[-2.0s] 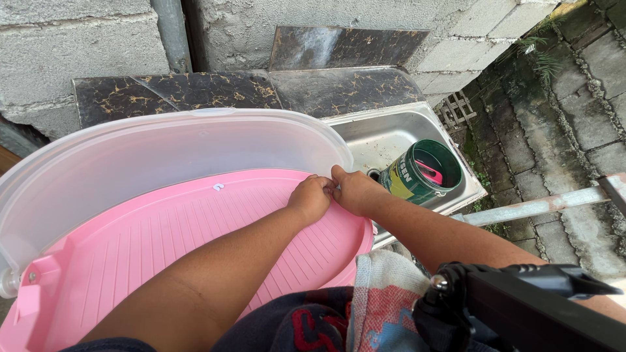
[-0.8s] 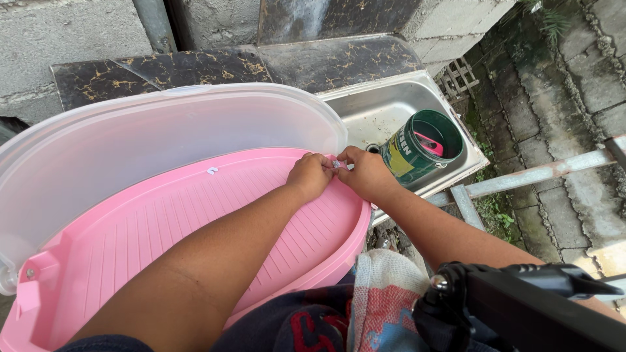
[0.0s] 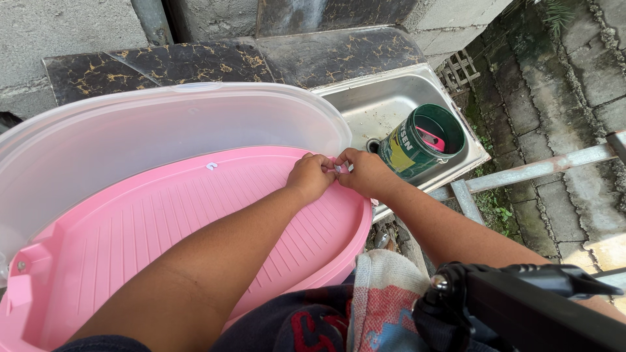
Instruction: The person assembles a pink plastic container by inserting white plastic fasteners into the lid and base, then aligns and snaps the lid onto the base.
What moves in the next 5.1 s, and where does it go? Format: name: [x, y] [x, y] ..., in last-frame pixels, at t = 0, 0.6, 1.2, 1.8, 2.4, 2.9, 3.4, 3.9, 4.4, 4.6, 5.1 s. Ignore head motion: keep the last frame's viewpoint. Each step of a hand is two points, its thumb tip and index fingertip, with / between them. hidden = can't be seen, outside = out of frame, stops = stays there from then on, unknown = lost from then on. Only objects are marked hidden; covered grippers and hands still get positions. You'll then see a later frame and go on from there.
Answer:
pink oval plastic base: [186, 238] [186, 238] [186, 236] [184, 237] [185, 237] [185, 238] [184, 235] [182, 234] [188, 232] [195, 236] [201, 235]
translucent domed plastic lid: [166, 132] [165, 131] [162, 131] [164, 131] [162, 130] [161, 133] [164, 129] [166, 126] [164, 124] [161, 126] [159, 121]
white round-headed plastic fastener: [340, 168] [338, 164] [337, 164] [336, 164] [339, 162] [342, 160] [344, 159] [346, 157] [344, 159] [347, 150] [329, 155]
left hand: [335, 176]/[330, 168] [337, 166]/[329, 168] [335, 169]/[329, 174] [333, 174]/[329, 174] [329, 171]/[328, 178] [332, 173]/[327, 181] [336, 164]/[331, 171] [337, 163]/[336, 167] [330, 165]/[332, 169] [309, 156]/[311, 160] [202, 169]/[200, 173]
right hand: [341, 180]/[342, 166] [340, 172]/[334, 164] [331, 162]/[340, 172] [335, 168]/[333, 162] [334, 168]/[340, 167] [335, 167]/[339, 167] [344, 168]/[346, 155] [349, 167]/[349, 154] [341, 168]/[347, 155] [339, 161]/[348, 145] [320, 166]/[324, 161]

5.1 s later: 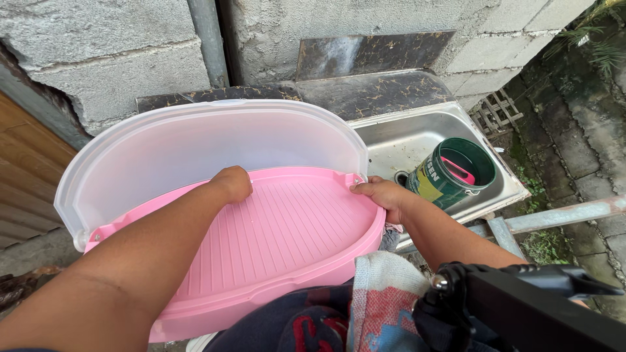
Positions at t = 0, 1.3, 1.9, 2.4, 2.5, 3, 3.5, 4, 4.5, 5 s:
pink oval plastic base: [240, 246] [263, 158] [231, 138] [215, 133] [216, 130] [209, 129] [212, 134] [205, 145] [206, 150] [208, 151]
translucent domed plastic lid: [215, 145] [271, 80] [260, 67] [248, 58] [248, 57] [238, 52] [239, 61] [235, 66] [239, 74] [239, 74]
white round-headed plastic fastener: [360, 179] [371, 160] [336, 148] [317, 125] [318, 128] [310, 119] [301, 134] [299, 143] [297, 152] [295, 161]
left hand: [246, 188]/[243, 192] [277, 182]/[270, 163] [303, 194]/[301, 157] [276, 170]/[281, 134] [274, 172]/[280, 138] [264, 173]/[272, 126] [261, 186]/[267, 132] [297, 136]/[281, 139] [298, 135]/[287, 143] [296, 131]/[297, 142]
right hand: [351, 188]/[356, 184] [352, 161]/[363, 159] [318, 153]/[316, 151] [315, 137]/[328, 119] [309, 138]/[324, 119] [289, 118]/[329, 73] [327, 119]/[299, 117] [319, 138]/[292, 128] [324, 141]/[298, 129] [329, 140]/[307, 132]

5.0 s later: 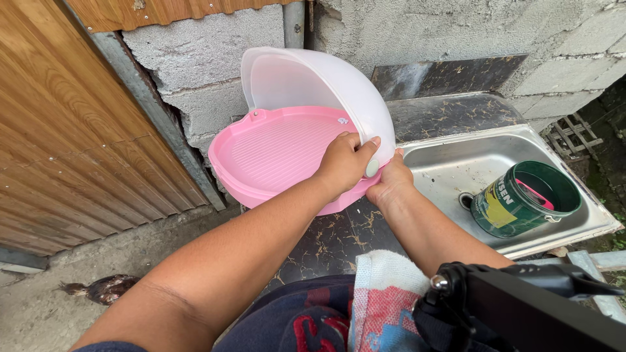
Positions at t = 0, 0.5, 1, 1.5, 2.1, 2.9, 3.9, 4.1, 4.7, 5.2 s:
pink oval plastic base: [291, 156] [291, 158] [294, 155] [285, 140] [275, 127] [272, 127] [274, 125] [272, 125] [267, 123] [263, 126]
translucent domed plastic lid: [325, 91] [327, 92] [328, 92] [320, 82] [318, 74] [310, 73] [313, 74] [312, 73] [310, 72] [307, 70]
white round-headed plastic fastener: [372, 167] [373, 170] [371, 171] [361, 156] [356, 149] [352, 150] [352, 144] [350, 144] [350, 144] [338, 147]
left hand: [377, 140]/[374, 150] [375, 184]/[373, 155] [366, 185]/[369, 150] [352, 170]/[354, 150] [346, 159]/[332, 146] [341, 161]/[330, 150] [340, 156]/[322, 140] [339, 159]/[321, 139] [337, 156]/[319, 140] [329, 158]/[310, 141]
right hand: [398, 150]/[376, 143] [396, 151]/[383, 145] [385, 151]/[378, 146] [388, 148]/[387, 108] [367, 167]/[360, 138] [360, 169]/[356, 141] [361, 159]/[355, 136] [359, 158]/[353, 135] [346, 158]/[342, 133] [342, 159]/[329, 137]

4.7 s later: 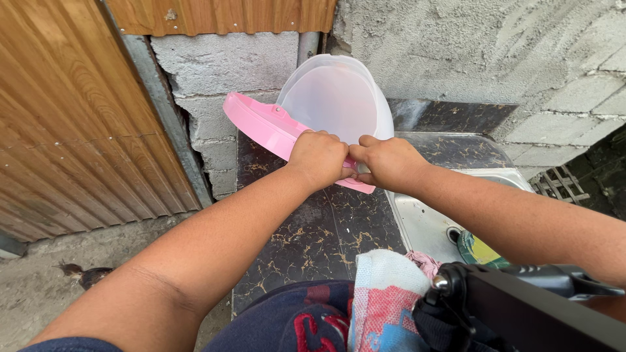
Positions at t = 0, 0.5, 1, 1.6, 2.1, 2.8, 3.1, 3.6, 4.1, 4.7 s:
pink oval plastic base: [290, 140] [285, 143] [281, 145] [300, 141] [331, 139] [328, 138] [329, 146] [332, 159] [339, 159] [350, 159]
translucent domed plastic lid: [335, 100] [333, 98] [328, 99] [338, 84] [350, 67] [349, 64] [355, 72] [354, 82] [355, 80] [365, 85]
white round-headed plastic fastener: [363, 168] [351, 170] [343, 171] [361, 135] [382, 106] [380, 108] [383, 118] [389, 130] [390, 129] [400, 134]
left hand: [350, 178]/[335, 162] [342, 179]/[325, 162] [333, 182]/[316, 166] [352, 150]/[337, 132] [383, 85]/[376, 112] [364, 128]/[370, 121] [369, 134]/[373, 127] [375, 147]/[378, 138] [383, 117]/[383, 133] [394, 118]/[394, 136]
right hand: [358, 181]/[357, 158] [354, 181]/[344, 160] [345, 181]/[331, 162] [357, 153]/[377, 102] [383, 126]/[393, 83] [380, 126]/[391, 84] [382, 137]/[390, 96] [385, 152]/[397, 119] [387, 151]/[397, 118] [395, 153]/[407, 123]

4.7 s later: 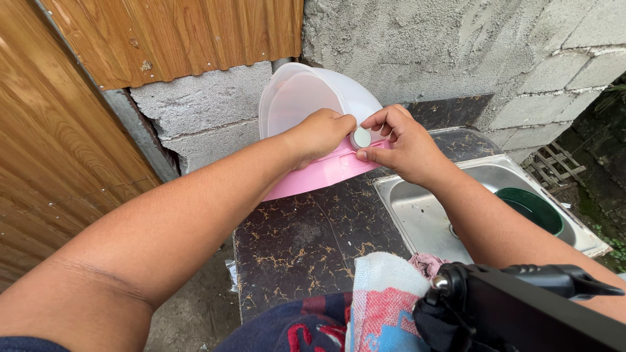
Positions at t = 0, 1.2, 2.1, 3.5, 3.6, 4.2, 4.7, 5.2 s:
pink oval plastic base: [318, 171] [318, 160] [313, 161] [324, 180] [325, 181] [298, 157] [296, 151] [290, 157]
translucent domed plastic lid: [318, 98] [312, 95] [309, 93] [307, 104] [307, 104] [315, 92] [325, 92] [320, 104]
white round-headed plastic fastener: [361, 138] [340, 128] [337, 129] [357, 135] [358, 134] [358, 130] [355, 138] [331, 144]
left hand: [352, 124]/[357, 140] [336, 99]/[327, 114] [335, 101]/[329, 123] [355, 146]/[351, 113] [357, 147]/[353, 114] [342, 147]/[336, 103] [343, 146]/[326, 137] [315, 157]/[311, 135]
right hand: [358, 158]/[365, 127] [354, 122]/[361, 115] [356, 127]/[369, 107] [372, 129]/[382, 108] [373, 129]/[383, 108] [358, 160]/[337, 90] [360, 180]/[350, 126] [333, 181]/[326, 141]

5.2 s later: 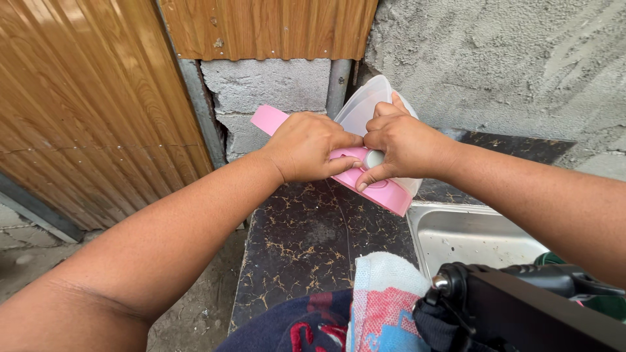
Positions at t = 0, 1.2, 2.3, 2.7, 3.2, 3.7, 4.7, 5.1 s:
pink oval plastic base: [331, 160] [336, 160] [338, 160] [343, 164] [349, 168] [352, 164] [380, 176] [389, 189]
translucent domed plastic lid: [375, 117] [382, 117] [381, 116] [387, 119] [390, 119] [392, 116] [386, 113] [396, 121]
white round-headed plastic fastener: [375, 158] [381, 160] [384, 168] [382, 160] [395, 173] [402, 170] [475, 145] [502, 163]
left hand: [355, 167]/[357, 145] [367, 166]/[361, 152] [371, 173]/[356, 161] [362, 167]/[351, 155] [379, 180]/[365, 163] [387, 179]/[372, 161] [449, 174]/[445, 137] [480, 186]/[478, 175]
right hand: [366, 195]/[369, 154] [372, 186]/[381, 159] [377, 188]/[380, 167] [377, 181]/[375, 161] [387, 194]/[395, 166] [398, 200]/[402, 167] [483, 152]/[468, 146] [506, 168]/[482, 165]

